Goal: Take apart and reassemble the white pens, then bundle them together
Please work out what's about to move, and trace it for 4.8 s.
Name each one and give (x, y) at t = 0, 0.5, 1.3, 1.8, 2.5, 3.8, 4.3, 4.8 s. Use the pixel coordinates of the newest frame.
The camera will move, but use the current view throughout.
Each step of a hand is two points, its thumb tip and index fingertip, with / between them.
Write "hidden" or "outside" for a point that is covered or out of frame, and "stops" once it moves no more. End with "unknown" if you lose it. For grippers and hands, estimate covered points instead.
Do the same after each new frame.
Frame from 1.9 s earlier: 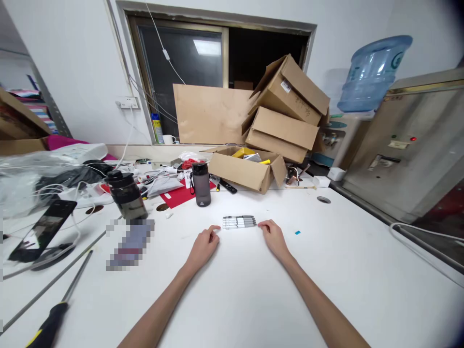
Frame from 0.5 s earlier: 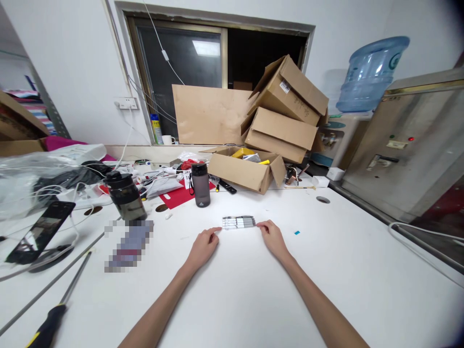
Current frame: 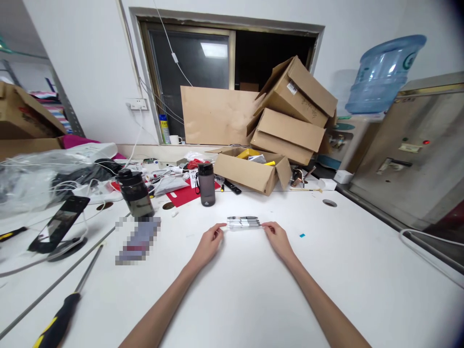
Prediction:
white pen barrel: (240, 227) (235, 234) (240, 238) (241, 238) (242, 239) (240, 237) (237, 233) (237, 233)
grey pen grip tip: (256, 226) (251, 233) (252, 236) (255, 236) (255, 237) (262, 229) (267, 224) (269, 226)
left hand: (223, 231)/(227, 226) (232, 237)/(232, 234) (233, 235)/(235, 248) (234, 235)/(234, 248) (235, 236)/(231, 250) (234, 234)/(237, 247) (231, 233)/(234, 242) (231, 232)/(233, 242)
right hand: (265, 226)/(261, 226) (254, 230)/(252, 233) (256, 234)/(254, 244) (251, 238)/(249, 237) (253, 237)/(250, 237) (256, 231)/(256, 227) (264, 223)/(264, 220) (266, 223)/(265, 222)

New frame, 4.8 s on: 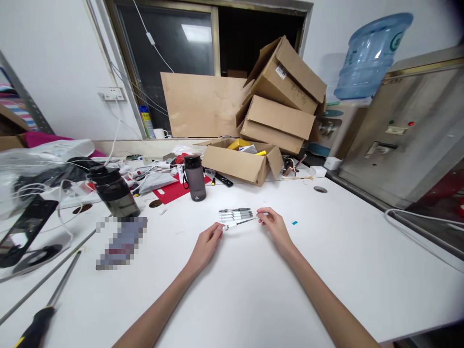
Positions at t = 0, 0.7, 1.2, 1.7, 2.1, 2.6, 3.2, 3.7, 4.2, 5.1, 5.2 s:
thin black ink refill: (245, 221) (245, 221) (244, 223) (253, 213) (249, 214) (249, 215) (250, 215) (252, 212) (255, 213) (256, 209) (256, 209)
right hand: (258, 213)/(257, 213) (258, 212)/(255, 221) (251, 218)/(251, 230) (265, 208)/(263, 219) (258, 213)/(256, 213) (257, 213)/(255, 213) (258, 212)/(256, 216) (263, 208)/(260, 219) (266, 207)/(264, 220) stops

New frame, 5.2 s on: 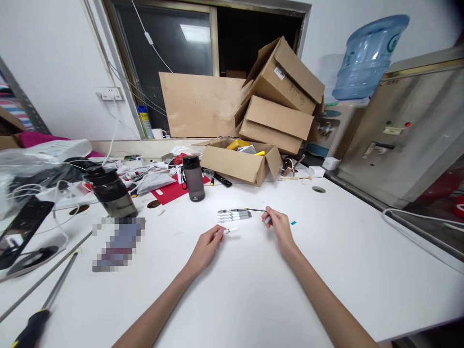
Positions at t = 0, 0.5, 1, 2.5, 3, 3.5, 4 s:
right hand: (266, 206)/(263, 219) (265, 206)/(262, 220) (264, 207)/(261, 220) (257, 213)/(256, 218) stops

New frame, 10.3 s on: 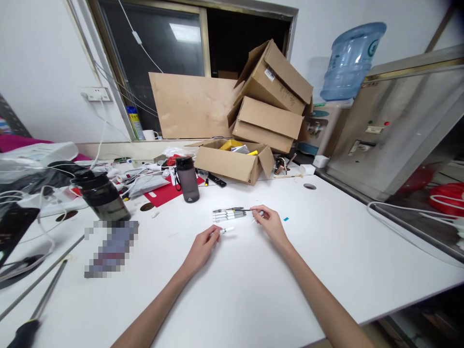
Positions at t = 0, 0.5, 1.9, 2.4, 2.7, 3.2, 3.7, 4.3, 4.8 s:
white pen barrel: (227, 229) (227, 230) (221, 220) (221, 225) (222, 228) (223, 229) (219, 225) stops
thin black ink refill: (244, 210) (245, 210) (244, 213) (238, 220) (239, 224) (240, 224) (238, 218) stops
left hand: (220, 229)/(223, 237) (220, 230)/(224, 237) (213, 224)/(216, 222) (219, 229)/(223, 226) (221, 231)/(224, 227) (223, 233)/(226, 229) (219, 228)/(222, 225) stops
right hand: (253, 211)/(251, 210) (253, 212)/(250, 211) (252, 212)/(250, 214) (246, 219)/(243, 220) (245, 221)/(244, 227) (245, 222)/(245, 228) (253, 213)/(249, 213) stops

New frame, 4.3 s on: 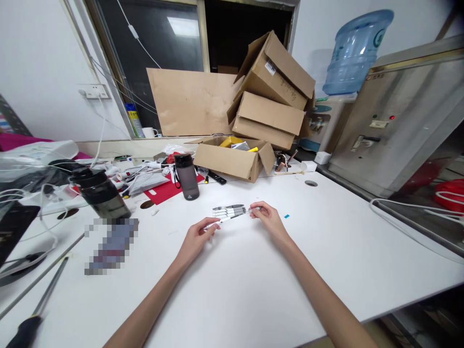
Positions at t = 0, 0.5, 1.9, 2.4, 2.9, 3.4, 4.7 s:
white pen barrel: (218, 222) (220, 222) (223, 226) (225, 226) (225, 226) (227, 226) (251, 217)
grey pen grip tip: (254, 211) (252, 212) (239, 223) (241, 223) (240, 224) (240, 222) (249, 240)
left hand: (217, 225)/(220, 221) (218, 226)/(222, 222) (221, 229)/(225, 226) (222, 228)/(226, 226) (223, 229)/(227, 226) (223, 229)/(228, 229) (222, 226)/(227, 244)
right hand: (252, 209)/(252, 208) (250, 211)/(249, 210) (241, 222)/(238, 217) (243, 220)/(239, 218) (244, 221)/(239, 220) (243, 220)/(239, 220) (253, 204)/(248, 208)

